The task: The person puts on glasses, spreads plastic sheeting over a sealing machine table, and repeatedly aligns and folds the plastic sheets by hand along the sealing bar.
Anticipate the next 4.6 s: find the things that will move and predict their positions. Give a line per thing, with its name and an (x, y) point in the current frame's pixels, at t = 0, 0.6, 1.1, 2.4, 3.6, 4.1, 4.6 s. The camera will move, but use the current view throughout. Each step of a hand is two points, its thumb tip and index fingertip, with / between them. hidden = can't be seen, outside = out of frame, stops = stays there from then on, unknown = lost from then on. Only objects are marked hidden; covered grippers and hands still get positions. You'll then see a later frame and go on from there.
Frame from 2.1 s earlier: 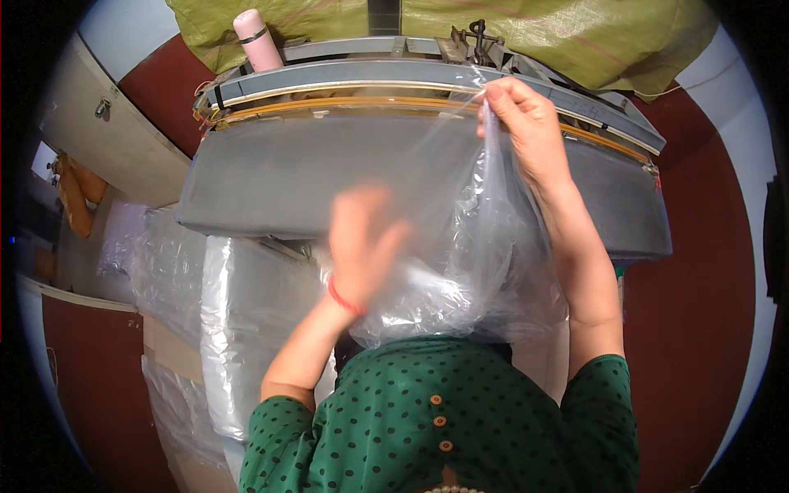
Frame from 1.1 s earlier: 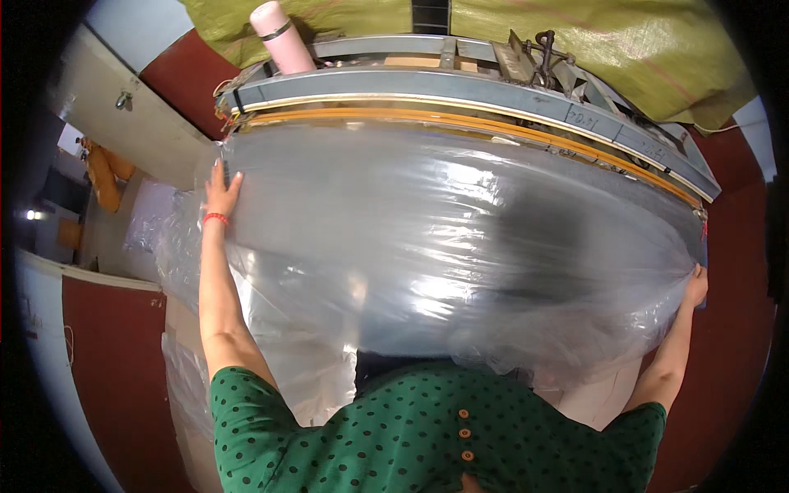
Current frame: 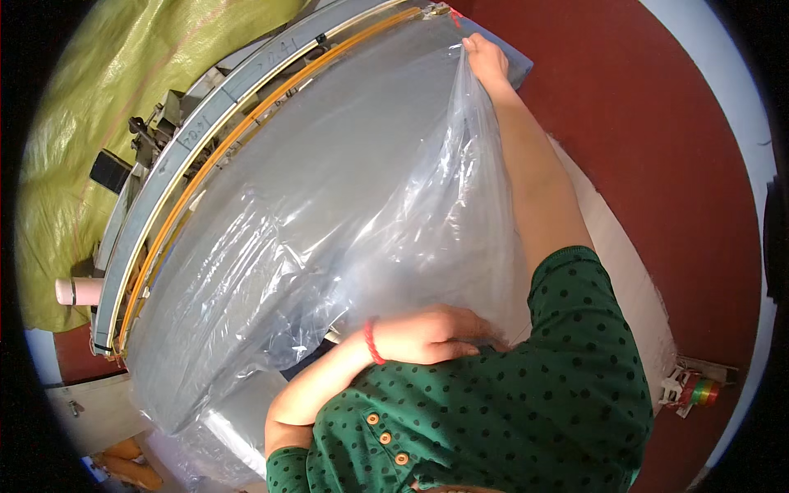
clear plastic sheet: (339, 234) (319, 259) (280, 303) (289, 312) (267, 227) (259, 243) (223, 308)
left hand: (467, 345)/(483, 321) (307, 368)/(302, 348) (226, 419)/(216, 409) (185, 356)/(177, 346) (126, 320)/(132, 326) (127, 331)/(129, 328) (133, 385)/(132, 390)
right hand: (467, 41)/(472, 46) (464, 42)/(469, 46) (463, 42)/(470, 43) (485, 37)/(487, 37) (394, 21)/(401, 23) (407, 10)/(408, 11) (203, 195)/(205, 187)

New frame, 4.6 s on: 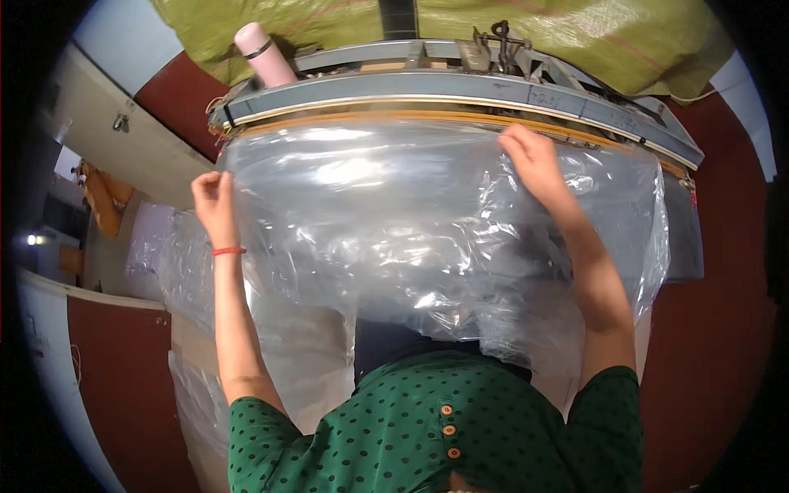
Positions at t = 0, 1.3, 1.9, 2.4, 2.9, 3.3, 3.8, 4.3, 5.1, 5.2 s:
clear plastic sheet: (432, 228) (480, 277) (472, 270) (489, 229) (501, 200) (515, 211) (540, 256) (541, 305) (564, 360) (564, 360)
left hand: (232, 176)/(225, 177) (301, 219)/(305, 213) (304, 191)/(295, 188) (280, 132)/(281, 135) (266, 130)/(265, 132) (278, 130)/(278, 129) (311, 286)/(308, 273) (473, 286)/(477, 275) (239, 286)/(236, 280) (236, 302)/(236, 301)
right hand: (508, 142)/(512, 138) (668, 218)/(671, 223) (667, 217)/(670, 222) (662, 180)/(661, 181) (651, 156)/(650, 160) (673, 166)/(675, 166) unknown

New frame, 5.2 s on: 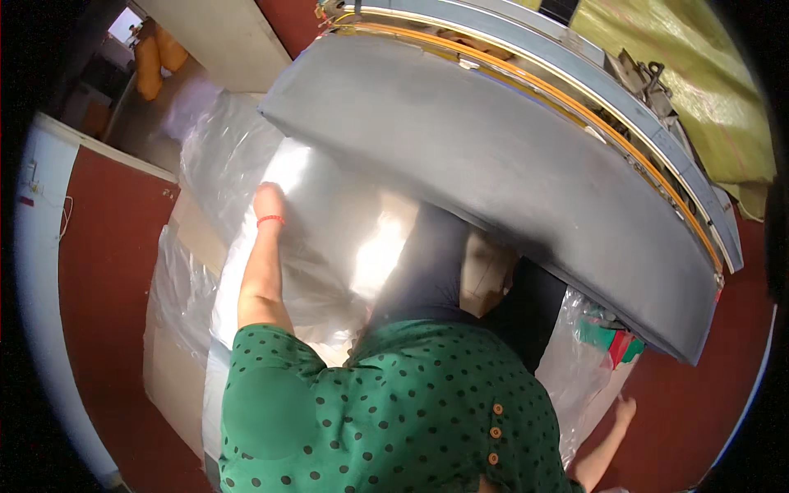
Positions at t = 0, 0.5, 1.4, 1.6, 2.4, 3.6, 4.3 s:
clear plastic sheet: (320, 253) (314, 252) (427, 255) (470, 286) (474, 221) (505, 203) (533, 231)
left hand: (274, 191)/(274, 191) (400, 271)/(401, 272) (597, 219)/(603, 206) (448, 286)/(454, 270) (301, 91)/(294, 70) (375, 76)/(376, 63) (314, 65)/(311, 49)
right hand: (620, 398)/(625, 395) (467, 280)/(463, 240) (601, 349)/(601, 339) (691, 399)/(694, 394) (669, 325)/(680, 331) (701, 332)/(700, 319) (677, 319)/(690, 316)

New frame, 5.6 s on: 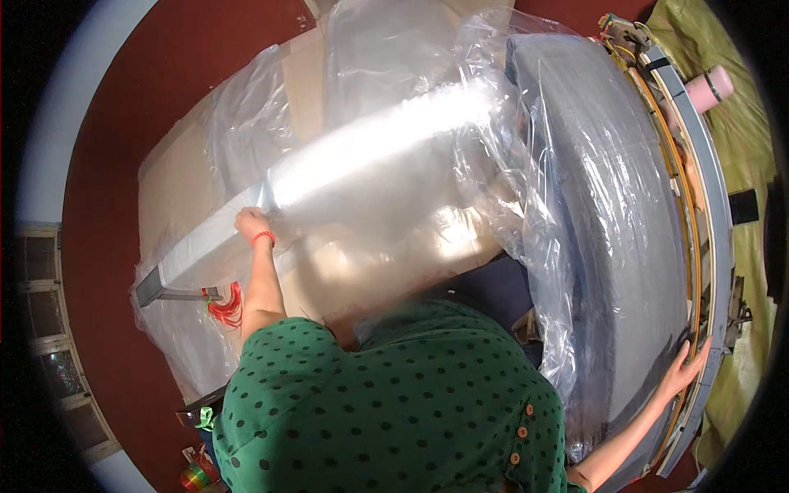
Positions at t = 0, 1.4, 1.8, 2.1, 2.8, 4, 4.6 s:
clear plastic sheet: (376, 203) (628, 302) (617, 391) (604, 387) (612, 388) (608, 320) (590, 276)
left hand: (254, 211)/(251, 209) (652, 24)/(652, 23) (657, 189)/(649, 189) (646, 177)/(637, 178) (645, 180)/(641, 181) (539, 33)/(543, 38) (606, 158)/(626, 142)
right hand: (693, 344)/(711, 337) (618, 437)/(620, 436) outside (594, 483)/(587, 482) (583, 481)/(582, 484) (623, 472)/(620, 476) (617, 478)/(612, 483)

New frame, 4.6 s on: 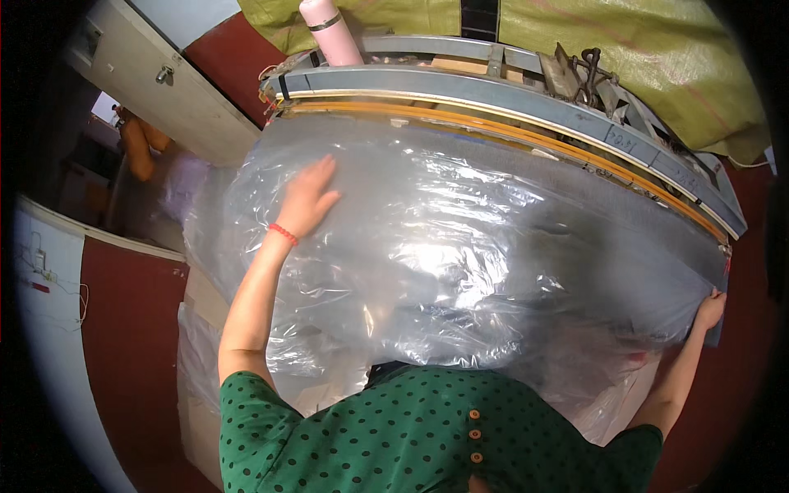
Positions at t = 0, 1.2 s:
clear plastic sheet: (444, 259) (546, 270)
left hand: (335, 196)/(334, 165) (302, 111)/(308, 118)
right hand: (717, 287)/(718, 294) (735, 273)/(731, 275)

